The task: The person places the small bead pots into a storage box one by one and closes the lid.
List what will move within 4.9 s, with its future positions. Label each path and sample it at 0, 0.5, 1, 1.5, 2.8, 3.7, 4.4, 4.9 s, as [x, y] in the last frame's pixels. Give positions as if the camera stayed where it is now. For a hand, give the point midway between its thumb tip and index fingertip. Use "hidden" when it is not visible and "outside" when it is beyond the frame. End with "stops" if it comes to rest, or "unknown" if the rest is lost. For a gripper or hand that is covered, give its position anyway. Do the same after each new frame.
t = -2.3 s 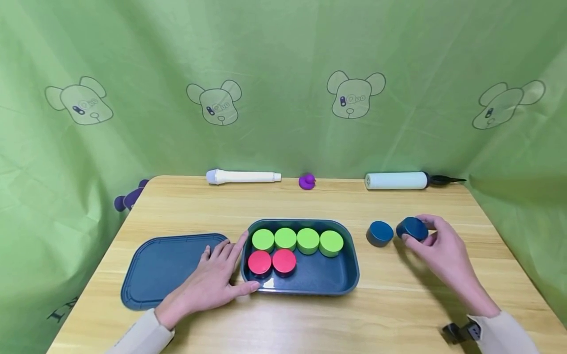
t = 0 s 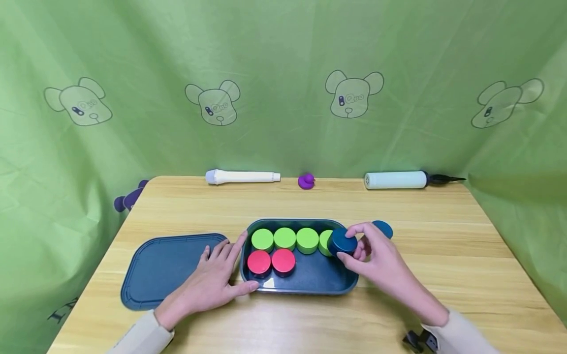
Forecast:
blue-lidded bead pot: [343, 242] [326, 248] [313, 261] [309, 263] stops
right hand: [355, 246] [339, 252] [326, 264] [324, 267] [325, 257] [363, 235] [387, 227] [389, 229]

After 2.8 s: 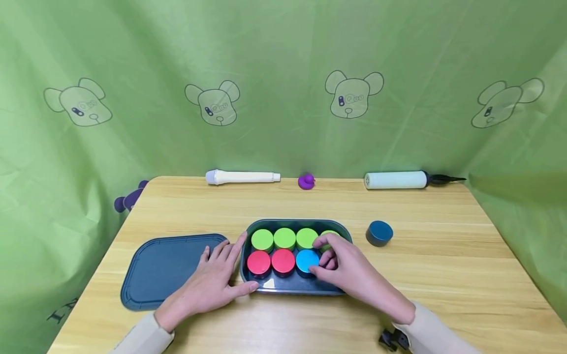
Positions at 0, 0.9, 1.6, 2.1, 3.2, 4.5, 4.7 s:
blue-lidded bead pot: [379, 233] [379, 233] [379, 233] [381, 233] [381, 235] [363, 249] [357, 251]
right hand: [325, 257] [363, 235] [387, 227] [389, 229] [391, 233] [371, 244] [363, 246]

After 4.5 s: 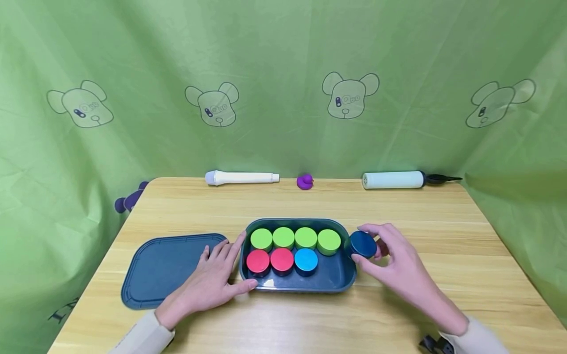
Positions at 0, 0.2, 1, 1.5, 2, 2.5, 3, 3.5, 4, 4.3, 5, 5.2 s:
blue-lidded bead pot: [361, 246] [354, 248] [335, 259] [332, 263] stops
right hand: [368, 242] [360, 244] [346, 259] [345, 268] [345, 269] [344, 268] [345, 259] [349, 249] stops

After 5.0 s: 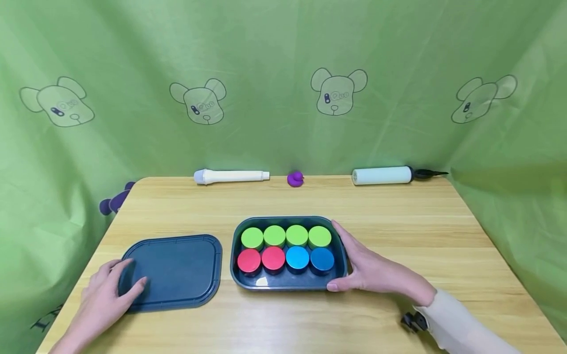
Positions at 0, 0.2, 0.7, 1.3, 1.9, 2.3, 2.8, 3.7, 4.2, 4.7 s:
dark blue storage box lid: [169, 272] [169, 273] [168, 273] [165, 273] [160, 274] [158, 272] [163, 267] [200, 250] [216, 243] [239, 240]
left hand: [156, 265] [148, 267] [136, 271] [132, 267] [128, 262] [126, 264] [129, 258] [166, 236] [183, 231] [203, 227]

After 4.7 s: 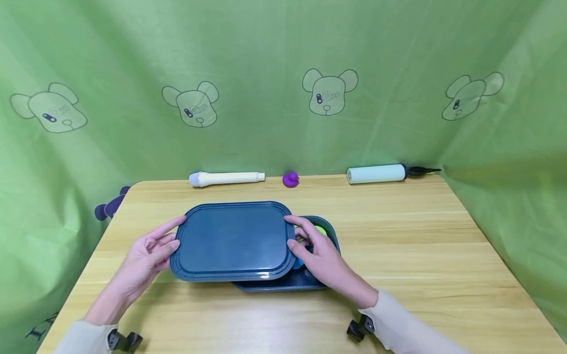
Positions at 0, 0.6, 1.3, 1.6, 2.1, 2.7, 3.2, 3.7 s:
dark blue storage box lid: [234, 241] [261, 237] [284, 230] [286, 218] [289, 225] [285, 246] [284, 250] hidden
left hand: [199, 229] [221, 230] [242, 235] [244, 231] [243, 227] [254, 239] [255, 242] unknown
right hand: [299, 228] [325, 222] [352, 219] [359, 214] [362, 220] [344, 236] [342, 242] unknown

